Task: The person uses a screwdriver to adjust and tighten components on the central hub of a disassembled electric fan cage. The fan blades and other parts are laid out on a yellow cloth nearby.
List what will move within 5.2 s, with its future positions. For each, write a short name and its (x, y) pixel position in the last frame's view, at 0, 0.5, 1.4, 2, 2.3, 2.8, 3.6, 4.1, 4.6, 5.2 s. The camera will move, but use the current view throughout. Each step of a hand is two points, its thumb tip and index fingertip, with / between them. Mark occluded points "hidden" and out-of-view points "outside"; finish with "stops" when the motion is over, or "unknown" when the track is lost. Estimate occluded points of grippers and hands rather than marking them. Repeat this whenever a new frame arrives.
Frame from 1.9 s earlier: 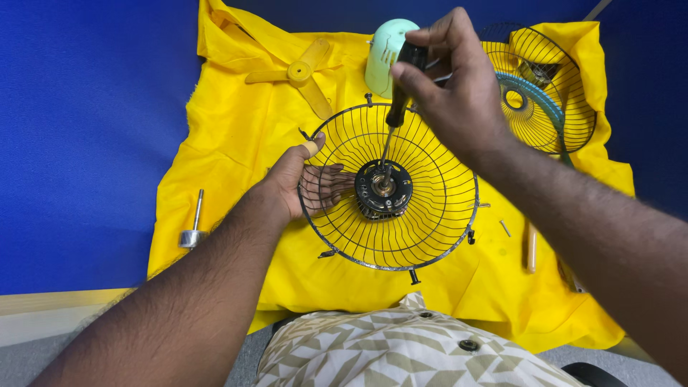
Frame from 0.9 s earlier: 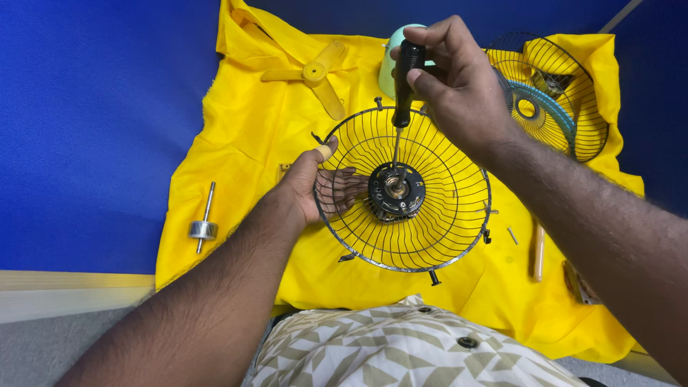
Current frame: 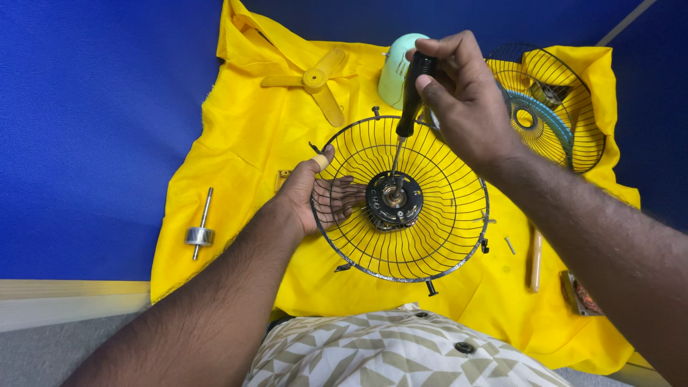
black-handled screwdriver: (407, 120) (406, 118) (416, 131) (410, 131) (415, 131) (401, 128) (387, 142) (414, 136) (405, 137) (419, 132)
right hand: (419, 76)/(424, 52) (412, 76)/(423, 56) (426, 82)/(442, 63) (426, 84)/(430, 59) (424, 84)/(443, 68) (406, 98)/(407, 65) (395, 115)/(389, 86) (423, 104)/(443, 76) (419, 102)/(428, 76) (440, 109)/(453, 81)

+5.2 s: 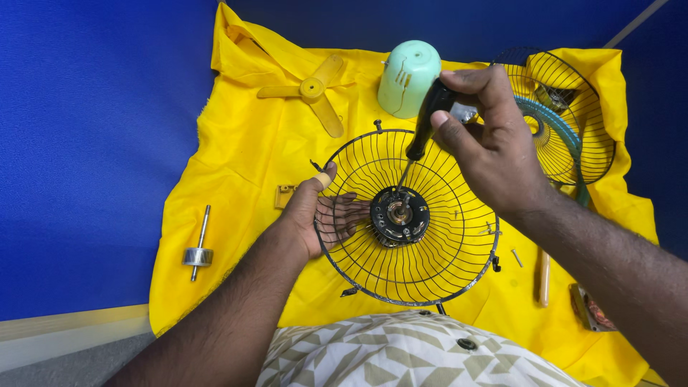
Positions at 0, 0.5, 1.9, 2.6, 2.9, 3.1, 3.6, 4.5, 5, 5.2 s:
black-handled screwdriver: (419, 142) (424, 145) (417, 137) (459, 106) (550, 150) (534, 219) (561, 247) (502, 211) (514, 225) (524, 228)
black wire fan cage with motor hub: (401, 215) (402, 219) (401, 213) (402, 213) (405, 214) (413, 208) (419, 208) stops
left hand: (331, 163)/(354, 196) (332, 165)/(353, 197) (329, 161)/(353, 194) (335, 162)/(349, 190) (334, 165)/(339, 189) (330, 165)/(335, 189) (308, 186)/(309, 177) (309, 190)/(304, 201) (308, 185)/(306, 186) (310, 180)/(307, 174)
right hand: (439, 121)/(450, 95) (436, 112)/(458, 92) (440, 98)/(441, 79) (510, 67)/(534, 42) (613, 194)/(584, 197) (569, 269)/(547, 253) (527, 264)/(533, 255) (487, 221)/(492, 212) (494, 233)/(499, 239) (499, 231)/(503, 239)

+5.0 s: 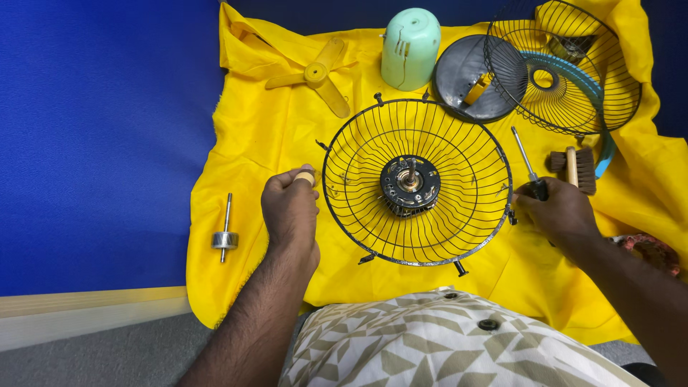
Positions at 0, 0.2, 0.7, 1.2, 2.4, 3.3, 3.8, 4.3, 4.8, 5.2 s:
black-handled screwdriver: (537, 187) (548, 190) (563, 200) (603, 172) (487, 189) (507, 201) (514, 217) (540, 155) (572, 108) (529, 112)
small metal screw: hidden hidden hidden hidden (397, 159) (407, 174) (414, 196) hidden hidden hidden
left hand: (310, 173)/(308, 174) (310, 168)/(307, 162) (339, 156)/(335, 154) (409, 170)/(408, 171) (386, 167)/(392, 169) (395, 178)/(399, 175) (413, 204)/(411, 194) (421, 180)/(413, 169) (466, 172)/(465, 165) (462, 184)/(458, 181)
right hand: (516, 198)/(522, 204) (521, 196)/(526, 203) (536, 205)/(539, 216) (569, 175)/(552, 164) (504, 215)/(505, 189) (526, 225)/(526, 199) (544, 242)/(543, 218) (644, 125)/(641, 96) (674, 71)/(651, 46) (557, 75)/(572, 28)

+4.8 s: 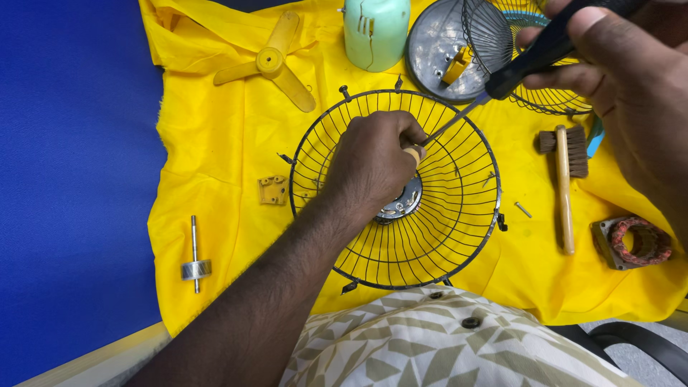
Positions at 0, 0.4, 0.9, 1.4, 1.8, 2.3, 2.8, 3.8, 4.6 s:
black-handled screwdriver: (507, 77) (465, 85) (441, 85) (440, 91) (451, 86) (451, 86) (450, 89) (450, 85) (440, 79)
black wire fan cage with motor hub: (392, 190) (392, 190) (392, 190) (392, 190) (392, 190) (392, 190) (393, 178) (380, 173) (375, 174)
left hand: (421, 151)/(420, 144) (421, 163)/(418, 160) (406, 157)/(410, 155) (406, 159)/(408, 157) (407, 159)/(411, 153) (397, 161)/(406, 150) (396, 180)/(398, 135) (400, 193)/(387, 155) (399, 191)/(385, 155)
right hand: (593, 31)/(572, 8) (486, 45)/outside (449, 50)/outside (468, 58)/outside (479, 51)/outside (478, 55)/(491, 2) (475, 46)/outside (469, 40)/outside (458, 14)/outside

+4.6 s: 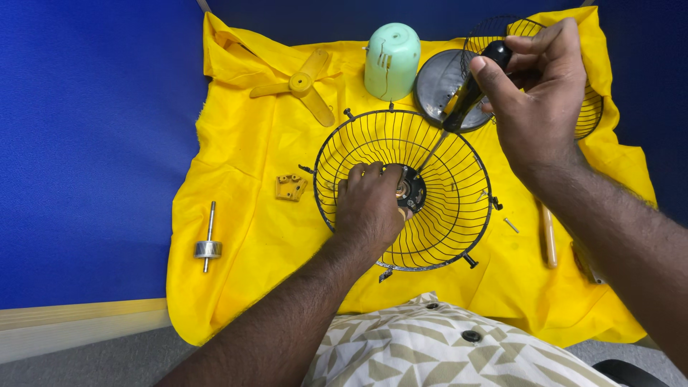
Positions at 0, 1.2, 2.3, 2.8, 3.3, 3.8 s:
right hand: (479, 60)/(514, 45) (482, 82)/(502, 52) (465, 82)/(496, 50) (483, 84)/(508, 58) (479, 94)/(508, 63) (482, 83)/(518, 56)

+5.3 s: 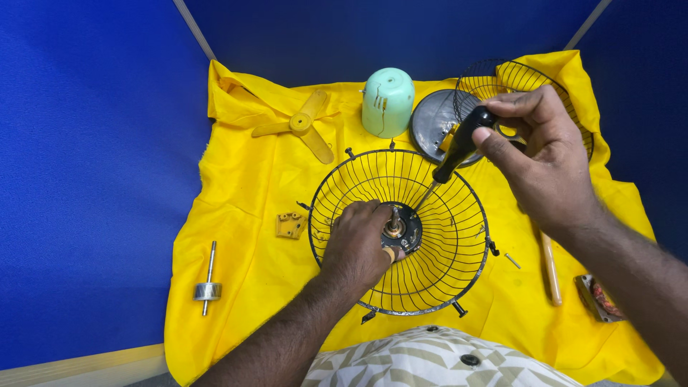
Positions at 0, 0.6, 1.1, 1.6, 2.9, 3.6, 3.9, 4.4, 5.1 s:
right hand: (483, 138)/(504, 117) (476, 133)/(504, 114) (469, 139)/(503, 119) (470, 138)/(503, 114) (471, 147)/(501, 116) (483, 149)/(513, 123) (485, 140)/(517, 121) (493, 141)/(526, 127) (480, 153)/(505, 126)

